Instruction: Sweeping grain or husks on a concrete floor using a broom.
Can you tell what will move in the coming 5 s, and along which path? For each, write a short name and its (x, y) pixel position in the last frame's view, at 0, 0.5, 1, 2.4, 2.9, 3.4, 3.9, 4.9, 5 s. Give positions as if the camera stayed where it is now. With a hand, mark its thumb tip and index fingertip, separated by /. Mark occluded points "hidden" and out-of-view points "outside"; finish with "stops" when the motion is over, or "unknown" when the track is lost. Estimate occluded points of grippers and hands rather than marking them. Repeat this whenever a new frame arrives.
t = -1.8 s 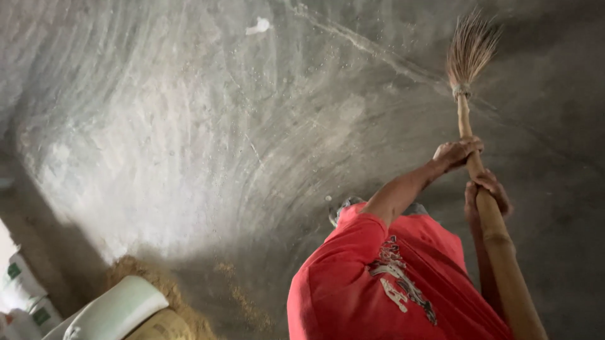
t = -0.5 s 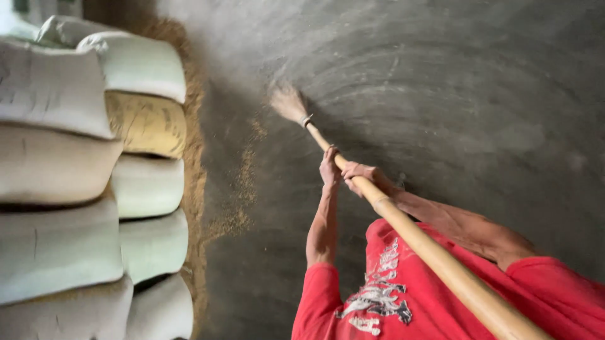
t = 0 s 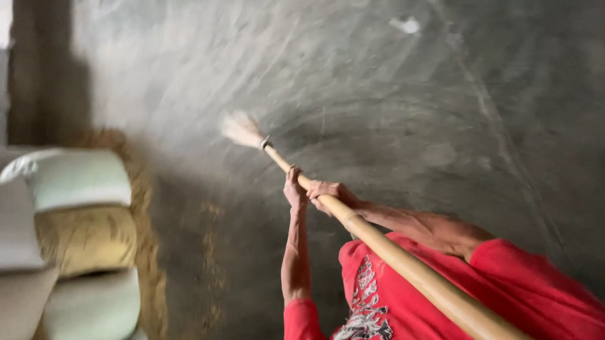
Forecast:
stick broom with long bamboo handle: (321, 196) (470, 177) (575, 250) (321, 152) (291, 145) (401, 73) (528, 133) (387, 68) (364, 68)
left hand: (304, 176)/(299, 169) (458, 148)/(468, 144) (561, 239)/(578, 240) (305, 146)/(301, 137) (275, 139)/(267, 133) (387, 64)/(391, 58) (523, 135)/(534, 131) (382, 75)/(385, 66) (361, 76)/(360, 65)
right hand: (343, 182)/(340, 178) (486, 181)/(487, 174) (594, 256)/outside (307, 147)/(306, 143) (279, 141)/(276, 137) (398, 53)/(401, 49) (533, 118)/(540, 116) (378, 41)/(379, 40) (355, 47)/(355, 43)

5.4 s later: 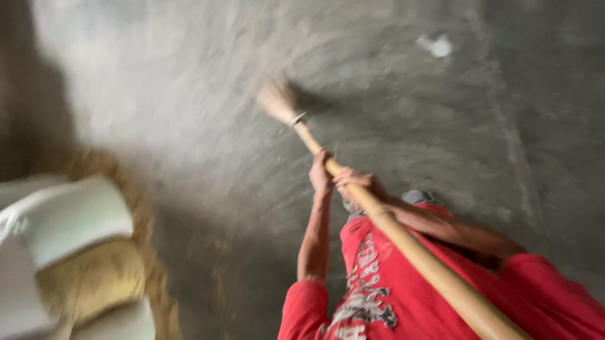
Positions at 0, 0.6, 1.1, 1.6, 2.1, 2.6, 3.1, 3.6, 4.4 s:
stick broom with long bamboo handle: (350, 185) (431, 144) outside outside outside outside outside outside outside
left hand: (329, 160)/(330, 152) (415, 106)/(419, 98) outside outside outside (583, 39)/(586, 32) outside outside outside
right hand: (343, 189)/(342, 186) (445, 144)/(442, 137) outside outside outside outside outside outside outside

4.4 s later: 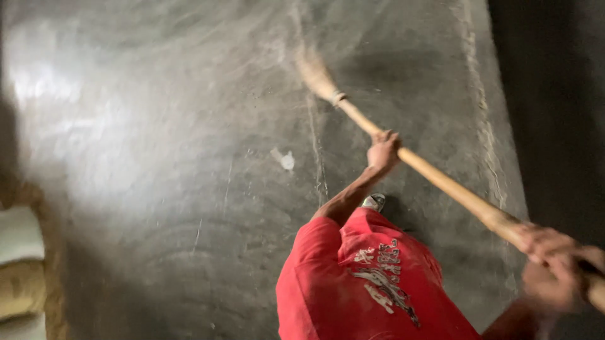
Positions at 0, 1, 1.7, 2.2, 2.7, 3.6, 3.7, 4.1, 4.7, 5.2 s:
stick broom with long bamboo handle: (421, 166) (529, 140) (516, 103) (551, 110) (407, 120) (276, 178) (281, 185) (300, 230) (305, 280) (232, 276)
left hand: (400, 149)/(399, 140) (492, 115)/(493, 111) (487, 89)/(488, 78) (520, 94)/(529, 86) (390, 111)/(389, 106) (288, 152)/(280, 148) (299, 158)/(291, 153) (328, 203)/(326, 193) (341, 260)/(347, 252) (275, 253)/(275, 247)
right hand: (554, 259)/(543, 261) outside outside outside (474, 138)/(479, 150) (294, 243)/(301, 241) (302, 266)/(308, 263) (281, 314)/(289, 311) outside outside

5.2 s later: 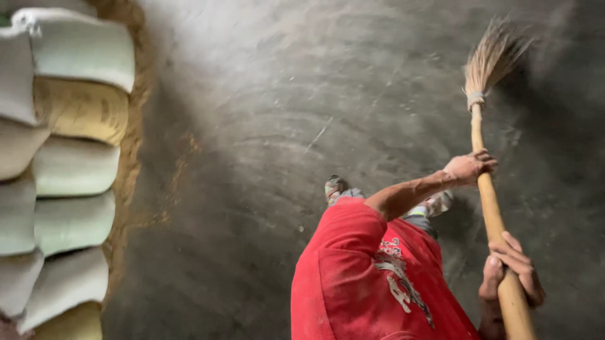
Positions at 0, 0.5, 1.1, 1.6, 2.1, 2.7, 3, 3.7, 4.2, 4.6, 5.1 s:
stick broom with long bamboo handle: (485, 181) (348, 152) (270, 154) (366, 125) (517, 186) (473, 142) (399, 103) (283, 103) (295, 80) (414, 73) (493, 131)
left hand: (486, 178)/(494, 171) (368, 136)/(363, 127) (277, 127)/(270, 125) (377, 98)/(375, 88) (526, 178)/(542, 171) (481, 131)/(492, 126) (410, 101)/(411, 93) (286, 94)/(285, 89) (294, 58)/(287, 54) (424, 51)/(425, 44) (496, 138)/(508, 136)
right hand: (499, 254)/(497, 256) (337, 196)/(338, 197) (262, 190)/(262, 189) (359, 187)/(359, 189) (505, 261)/(505, 259) (469, 183)/(471, 184) (401, 135)/(403, 136) (280, 116)/(280, 116) (284, 98)/(284, 94) (398, 97)/(402, 97) (476, 157)/(476, 165)

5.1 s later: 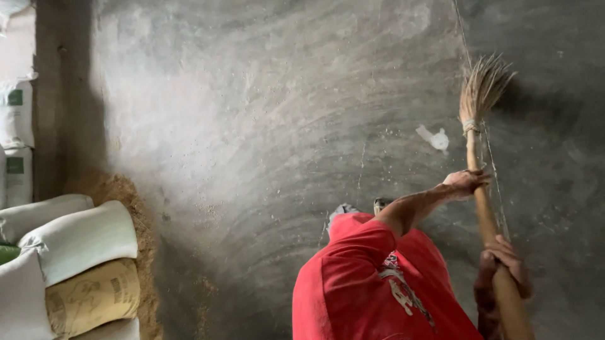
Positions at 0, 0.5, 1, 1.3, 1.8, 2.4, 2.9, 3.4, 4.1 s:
stick broom with long bamboo handle: (481, 195) (414, 161) (301, 160) (263, 180) (229, 202) (290, 129) (411, 114) (352, 109) (230, 166)
left hand: (485, 186)/(494, 180) (421, 155)/(423, 145) (313, 148)/(307, 143) (273, 170)/(266, 166) (231, 189)/(225, 192) (296, 114)/(289, 110) (427, 114)/(434, 105) (373, 111)/(371, 98) (242, 159)/(235, 155)
right hand: (486, 250)/(490, 254) (415, 197)/(417, 198) (289, 181)/(290, 180) (244, 199)/(246, 198) (216, 218)/(214, 217) (283, 149)/(284, 148) (409, 148)/(411, 149) (343, 128)/(346, 128) (211, 175)/(210, 173)

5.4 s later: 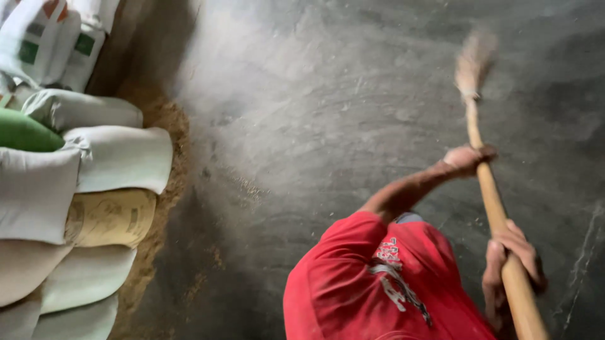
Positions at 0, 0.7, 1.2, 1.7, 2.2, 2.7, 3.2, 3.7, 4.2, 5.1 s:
stick broom with long bamboo handle: (488, 183) (481, 170) (358, 173) (342, 184) (342, 217) (405, 295) outside outside outside outside
left hand: (495, 157)/(495, 161) (482, 167)/(486, 158) (354, 156)/(350, 146) (341, 169)/(337, 158) (343, 182)/(338, 177) (415, 255)/(415, 247) (425, 338)/(426, 330) outside outside outside
right hand: (492, 244)/(492, 245) (499, 205)/(500, 209) (356, 196)/(356, 194) (336, 215)/(336, 216) (355, 286)/(357, 285) outside outside outside outside outside

